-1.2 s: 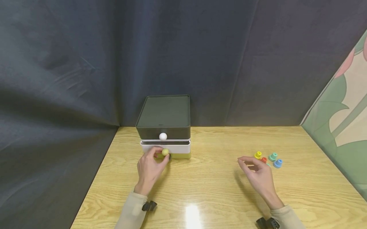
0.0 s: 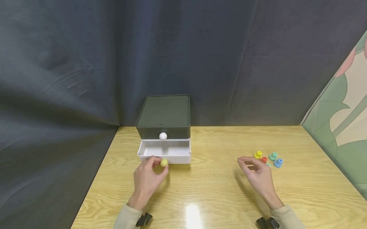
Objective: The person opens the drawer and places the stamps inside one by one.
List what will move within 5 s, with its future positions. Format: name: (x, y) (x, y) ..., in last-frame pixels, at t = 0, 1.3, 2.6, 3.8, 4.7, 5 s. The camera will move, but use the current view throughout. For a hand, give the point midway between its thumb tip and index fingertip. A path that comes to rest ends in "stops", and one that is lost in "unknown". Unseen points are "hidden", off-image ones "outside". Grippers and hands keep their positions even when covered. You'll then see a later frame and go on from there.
left hand: (168, 166) (149, 147) stops
right hand: (243, 161) (246, 161) (269, 159) (271, 165) stops

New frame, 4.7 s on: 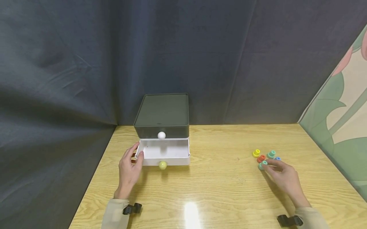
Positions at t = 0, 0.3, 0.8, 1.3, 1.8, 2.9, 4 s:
teal stamp: (263, 165) (261, 165) (257, 164) (253, 162) (248, 160) (234, 154) (208, 148)
right hand: (269, 163) (268, 163) (263, 161) (258, 159) (254, 158) (239, 152) (214, 147)

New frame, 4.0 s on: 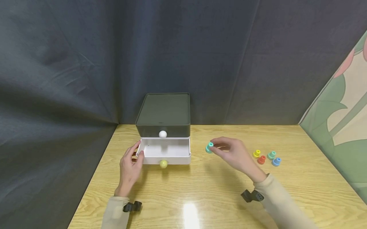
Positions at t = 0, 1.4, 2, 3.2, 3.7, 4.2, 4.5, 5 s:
teal stamp: (209, 148) (178, 147) (164, 150) (155, 152) (153, 153) stops
right hand: (214, 147) (183, 147) (167, 150) (158, 151) stops

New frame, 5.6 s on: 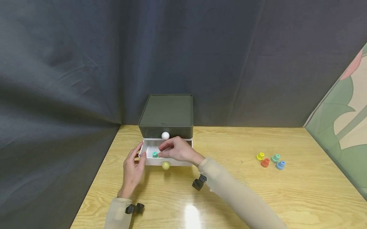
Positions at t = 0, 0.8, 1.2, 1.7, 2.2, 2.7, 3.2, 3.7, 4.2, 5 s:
right hand: (163, 153) (174, 148) (181, 146) (193, 145) (207, 147) (217, 150) (231, 149) (245, 151) (262, 153) (272, 159)

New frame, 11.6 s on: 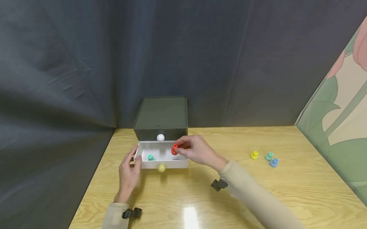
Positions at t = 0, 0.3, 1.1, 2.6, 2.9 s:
red stamp: (175, 149) (167, 153) (162, 157) stops
right hand: (179, 150) (170, 154) (165, 158) (182, 148) (196, 148)

